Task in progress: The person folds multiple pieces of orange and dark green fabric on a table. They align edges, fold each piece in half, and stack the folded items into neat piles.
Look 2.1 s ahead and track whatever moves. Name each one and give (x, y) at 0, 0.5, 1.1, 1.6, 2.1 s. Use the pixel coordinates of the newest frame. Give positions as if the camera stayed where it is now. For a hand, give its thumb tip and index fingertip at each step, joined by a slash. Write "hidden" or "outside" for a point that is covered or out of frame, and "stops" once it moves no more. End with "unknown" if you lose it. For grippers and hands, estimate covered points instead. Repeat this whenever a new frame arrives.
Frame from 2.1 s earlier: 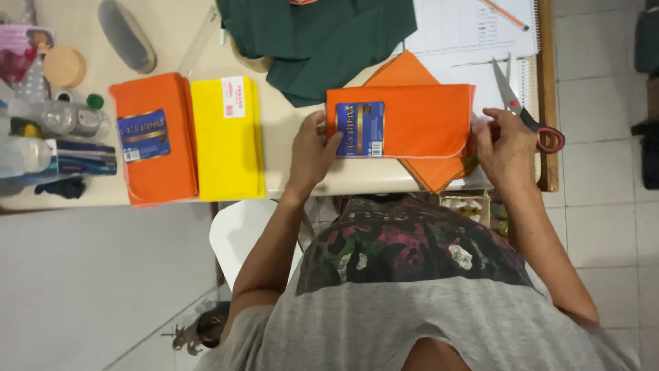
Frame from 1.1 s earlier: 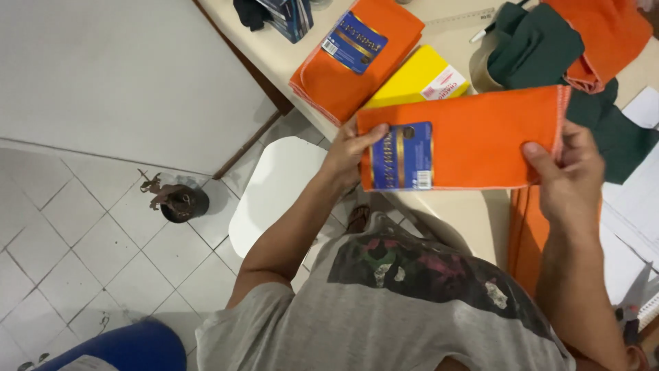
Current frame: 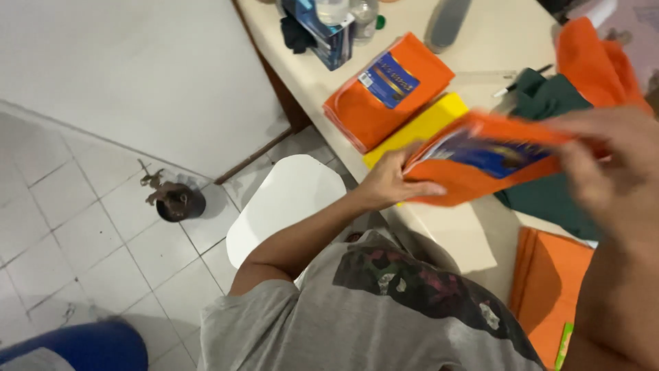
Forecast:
orange cloth with blue label at one end: (494, 157) (389, 88) (389, 91) stops
orange cloth with blue label in the middle: (599, 68) (599, 68) (599, 68) (599, 68) (622, 101)
left hand: (443, 189)/(441, 158) (341, 101)/(334, 103) (340, 100)/(322, 88) (398, 121)/(381, 84) (581, 140)/(589, 133)
right hand: (557, 135)/(548, 126) (440, 55)/(440, 55) (443, 57)/(446, 46) (515, 251)/(512, 231) outside

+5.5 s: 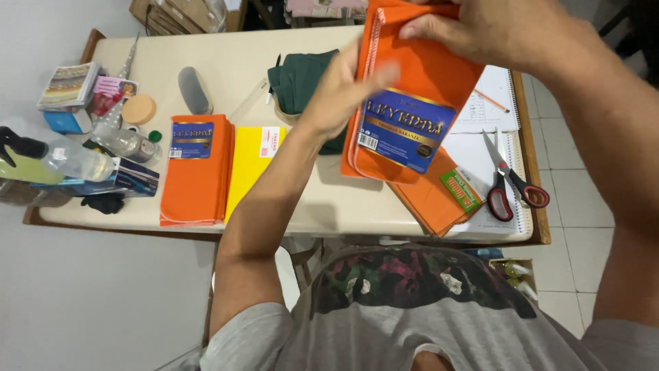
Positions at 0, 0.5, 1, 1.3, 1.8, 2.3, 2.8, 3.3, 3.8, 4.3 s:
orange cloth with blue label in the middle: (414, 95) (400, 148) (396, 149) (397, 150) (402, 148) (402, 155) (401, 158) (399, 156) (294, 147) (171, 161)
left hand: (394, 72)/(399, 28) (383, 179)/(391, 171) (379, 185)/(364, 174) (375, 184)/(365, 175) (409, 144)/(410, 131) (399, 125)/(403, 109) (388, 148)/(367, 139) (388, 186)/(374, 174) (277, 209)/(269, 206) (146, 206)/(141, 209)

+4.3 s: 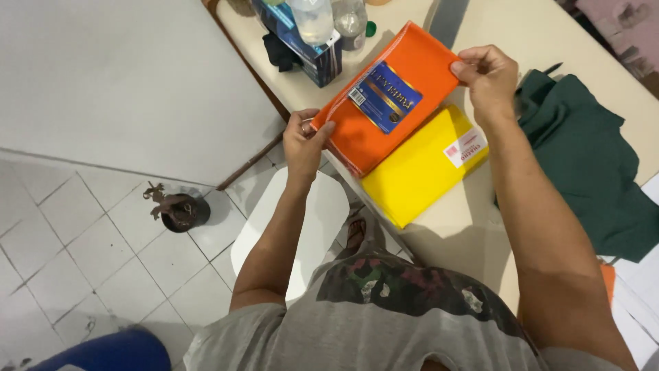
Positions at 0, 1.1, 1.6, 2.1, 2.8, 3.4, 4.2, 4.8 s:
orange cloth with blue label in the middle: (386, 98) (388, 108) (369, 98) stops
light orange cloth with green label: (608, 280) (608, 280) (608, 280) (571, 324) (579, 334) outside outside outside
left hand: (330, 120)/(319, 113) (406, 143)/(395, 95) (397, 143)/(393, 98) (545, 306)/(568, 278) (610, 318)/(573, 281) outside (606, 359)/(600, 343) outside
right hand: (455, 60)/(461, 57) (387, 81)/(387, 57) (554, 202)/(554, 185) outside outside outside outside outside

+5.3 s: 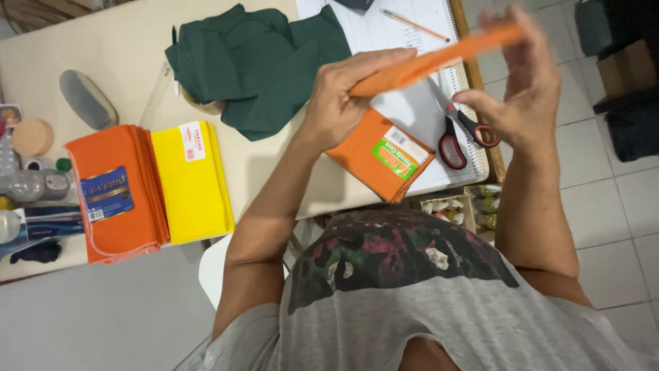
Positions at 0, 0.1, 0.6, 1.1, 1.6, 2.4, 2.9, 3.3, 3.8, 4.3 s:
light orange cloth with green label: (438, 60) (411, 91) (360, 142) (356, 142) (313, 170) (87, 198) (100, 198) (86, 210) (110, 198) (118, 189)
left hand: (381, 77)/(409, 55) (370, 109)/(406, 99) (339, 141)/(355, 127) (365, 216)/(389, 151) (295, 184)/(294, 156) (95, 265)/(93, 263) (89, 261)/(84, 257) (106, 215)/(78, 212) (133, 206)/(94, 203) (114, 199)/(94, 198)
right hand: (458, 102)/(512, 10) (447, 111)/(457, 69) (404, 168)/(413, 148) (403, 165)/(418, 157) (348, 164)/(331, 135) (79, 134)/(71, 120) (101, 142)/(95, 138) (68, 178)/(54, 180) (79, 175)/(63, 165) unknown

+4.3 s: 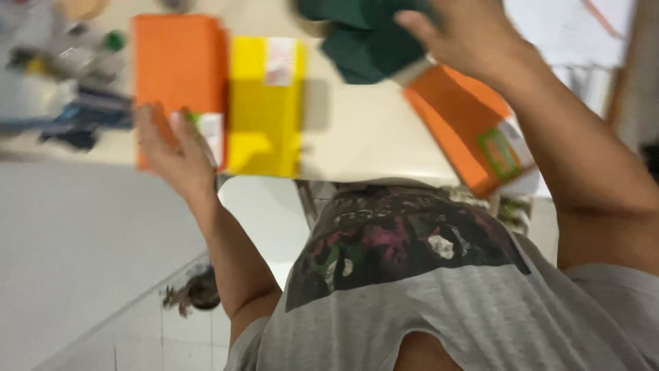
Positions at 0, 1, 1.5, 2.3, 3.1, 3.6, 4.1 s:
light orange cloth with green label: (468, 129) (468, 129) (471, 128) (641, 106) (490, 159) stops
dark green cloth: (360, 21) (360, 21) (360, 21) (360, 21) (360, 21) outside (457, 4)
left hand: (185, 115)/(160, 106) (474, 92)/(488, 60) (438, 103)/(404, 81) (623, 101)/(619, 64) (415, 65)/(399, 39) outside (496, 9)/outside

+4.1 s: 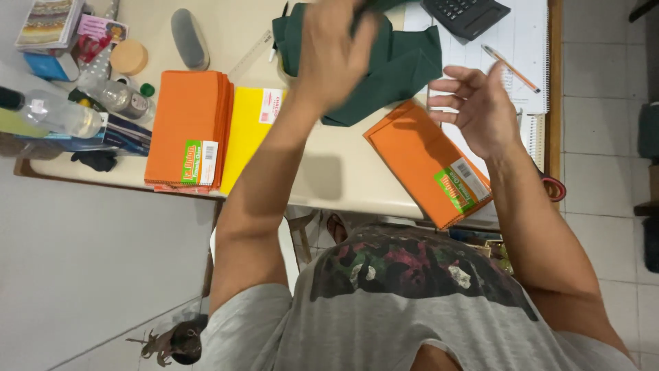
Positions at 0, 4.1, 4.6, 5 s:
dark green cloth: (369, 41) hidden (454, 59) (474, 17)

